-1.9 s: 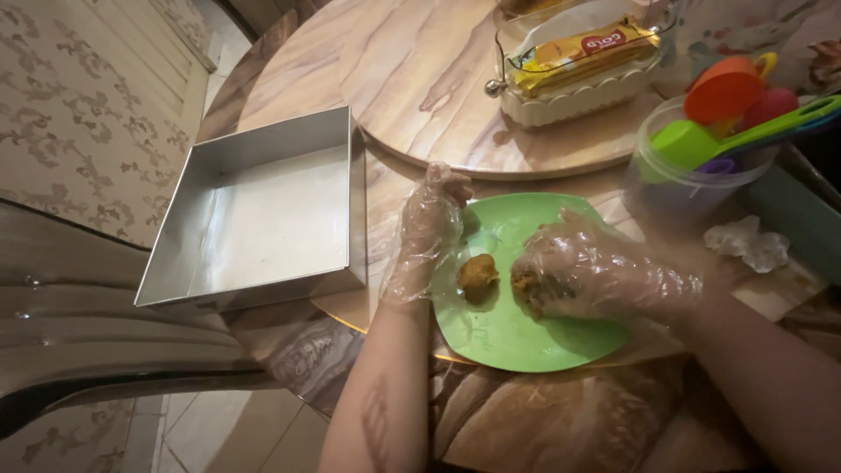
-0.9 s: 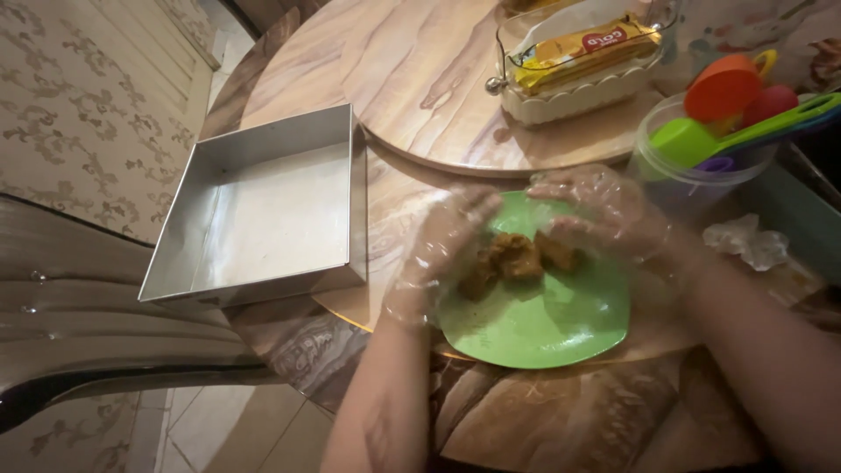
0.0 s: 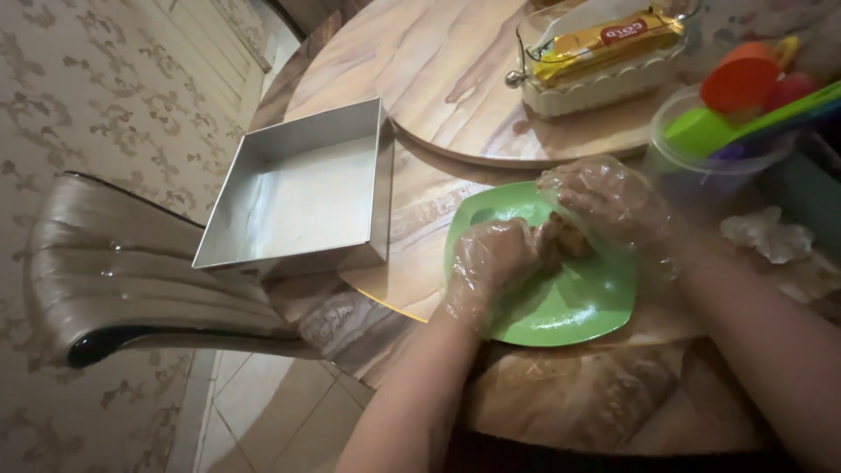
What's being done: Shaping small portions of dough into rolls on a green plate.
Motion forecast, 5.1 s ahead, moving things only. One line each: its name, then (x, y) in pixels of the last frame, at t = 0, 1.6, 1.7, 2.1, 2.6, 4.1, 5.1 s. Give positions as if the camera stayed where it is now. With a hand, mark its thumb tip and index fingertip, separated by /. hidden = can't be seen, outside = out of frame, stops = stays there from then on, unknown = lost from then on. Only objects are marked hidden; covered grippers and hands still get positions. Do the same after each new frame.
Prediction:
brown dough portion: hidden (500, 246) (503, 244) (472, 215) (451, 215) (476, 209) (483, 245)
brown dough lump: (541, 243) (519, 243) (520, 240) (557, 181) (556, 183) (484, 240) (484, 240)
left hand: (566, 235)/(528, 260) (507, 243)/(513, 234) (524, 271)/(510, 245) (503, 226)/(493, 210) (468, 200)/(458, 193) (412, 182)/(473, 179) (400, 182)/(461, 186)
right hand: (586, 201)/(565, 191) (534, 247)/(543, 230) (533, 242)/(547, 230) (554, 218)/(562, 211) (556, 209)/(545, 172) (560, 179)/(544, 149) (557, 240)/(554, 213)

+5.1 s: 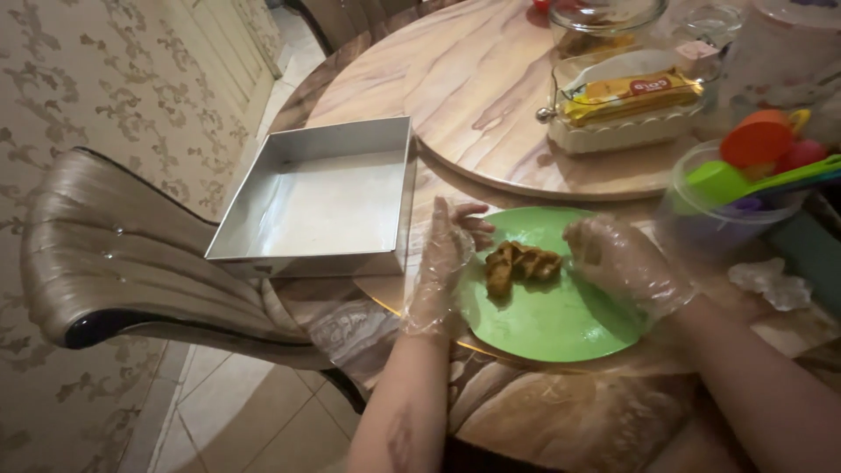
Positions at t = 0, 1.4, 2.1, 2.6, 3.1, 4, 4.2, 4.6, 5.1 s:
left hand: (429, 199)/(485, 211) (415, 197)/(465, 207) (416, 198)/(466, 207) (415, 198)/(466, 207) (417, 196)/(467, 206) (425, 195)/(471, 209) stops
right hand: (572, 272)/(570, 246) (580, 230)/(592, 235) (579, 230)/(575, 239) (569, 256)/(567, 245) (574, 246)/(576, 215) (564, 261)/(580, 253) (566, 256)/(581, 252) (566, 240)/(575, 254) (576, 230)/(578, 252)

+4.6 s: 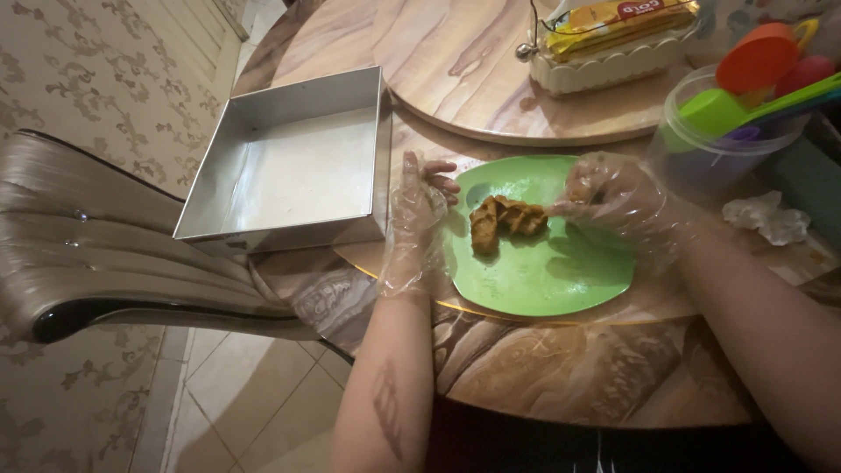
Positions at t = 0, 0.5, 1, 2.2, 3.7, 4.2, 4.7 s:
brown dough lump: (524, 218) (524, 218) (524, 218) (524, 218) (526, 228) (532, 228) (525, 236)
left hand: (404, 153)/(453, 166) (407, 152)/(453, 167) (434, 158)/(463, 175) (468, 178)/(473, 186) (485, 174)/(487, 195) (483, 206)/(503, 166) (484, 182)/(484, 182)
right hand: (553, 190)/(564, 204) (564, 179)/(567, 202) (558, 187)/(554, 204) (554, 195)/(564, 221) (521, 257)/(500, 211) (530, 242)/(509, 216) (521, 246)/(536, 242)

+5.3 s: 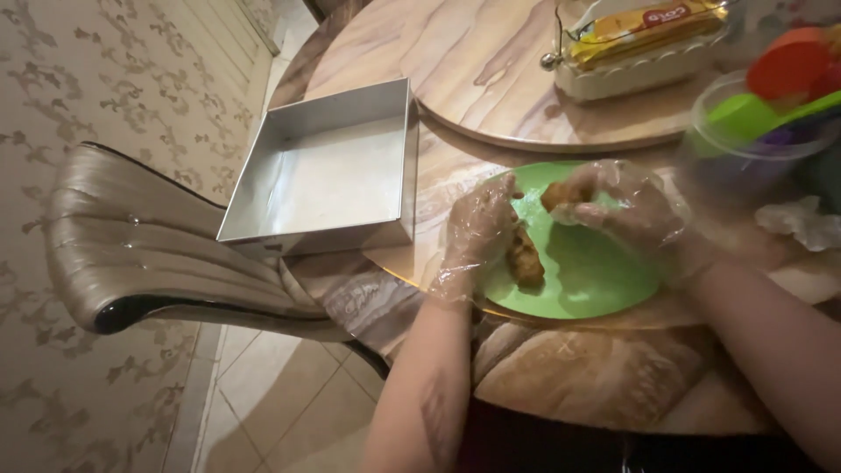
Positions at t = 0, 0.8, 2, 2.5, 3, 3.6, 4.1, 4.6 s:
brown dough lump: (562, 196) (562, 241) (584, 233) (557, 234) (562, 225) (545, 186) (551, 217) (557, 227)
left hand: (510, 206)/(513, 174) (497, 171)/(517, 194) (507, 172)/(523, 198) (505, 173)/(525, 195) (506, 176)/(526, 198) (500, 173)/(519, 195) (483, 167)/(509, 186) (468, 163)/(497, 181)
right hand: (562, 216)/(566, 205) (547, 236)/(567, 200) (559, 207)/(575, 210) (544, 253)/(557, 239) (544, 227)/(566, 229) (570, 169)/(557, 182) (537, 248)/(538, 211) (541, 236)/(557, 220)

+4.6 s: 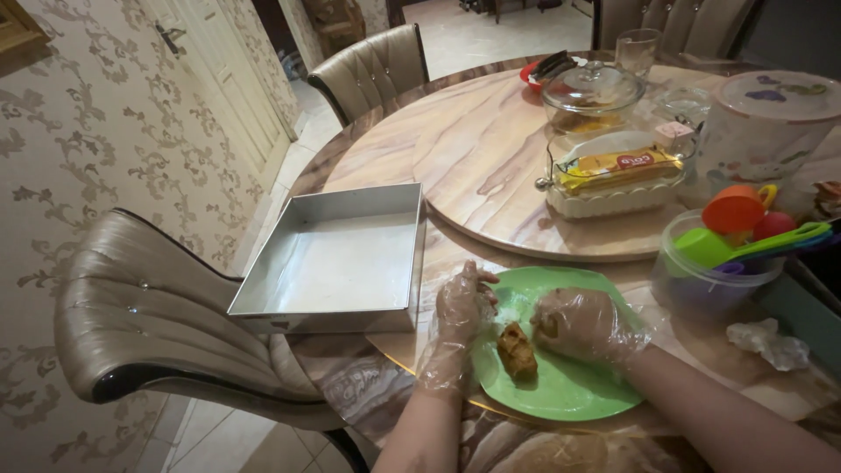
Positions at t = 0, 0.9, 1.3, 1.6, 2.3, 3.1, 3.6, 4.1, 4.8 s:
brown dough lump: (547, 326) (545, 292) (539, 306) (545, 315) (546, 317) (550, 312) stops
left hand: (468, 261)/(493, 279) (475, 262)/(500, 285) (476, 263)/(502, 286) (477, 263)/(503, 285) (474, 265)/(501, 287) (483, 268)/(509, 293) (488, 273)/(506, 295) (490, 271)/(507, 293) (497, 277)/(507, 294)
right hand: (532, 334)/(547, 320) (571, 287)/(548, 281) (536, 330)/(538, 296) (538, 329)/(542, 299) (539, 318)/(551, 319) (542, 308)/(552, 315) (540, 313)/(550, 314) stops

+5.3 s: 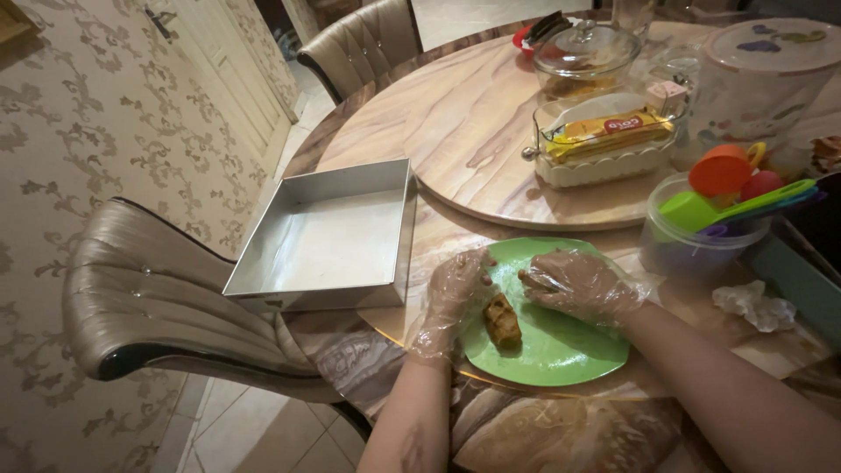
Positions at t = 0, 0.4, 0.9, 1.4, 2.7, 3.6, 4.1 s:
left hand: (483, 248)/(490, 258) (489, 255)/(489, 262) (490, 256)/(491, 263) (490, 255)/(491, 266) (488, 263)/(489, 266) (486, 280)/(488, 263) (488, 284)/(490, 266)

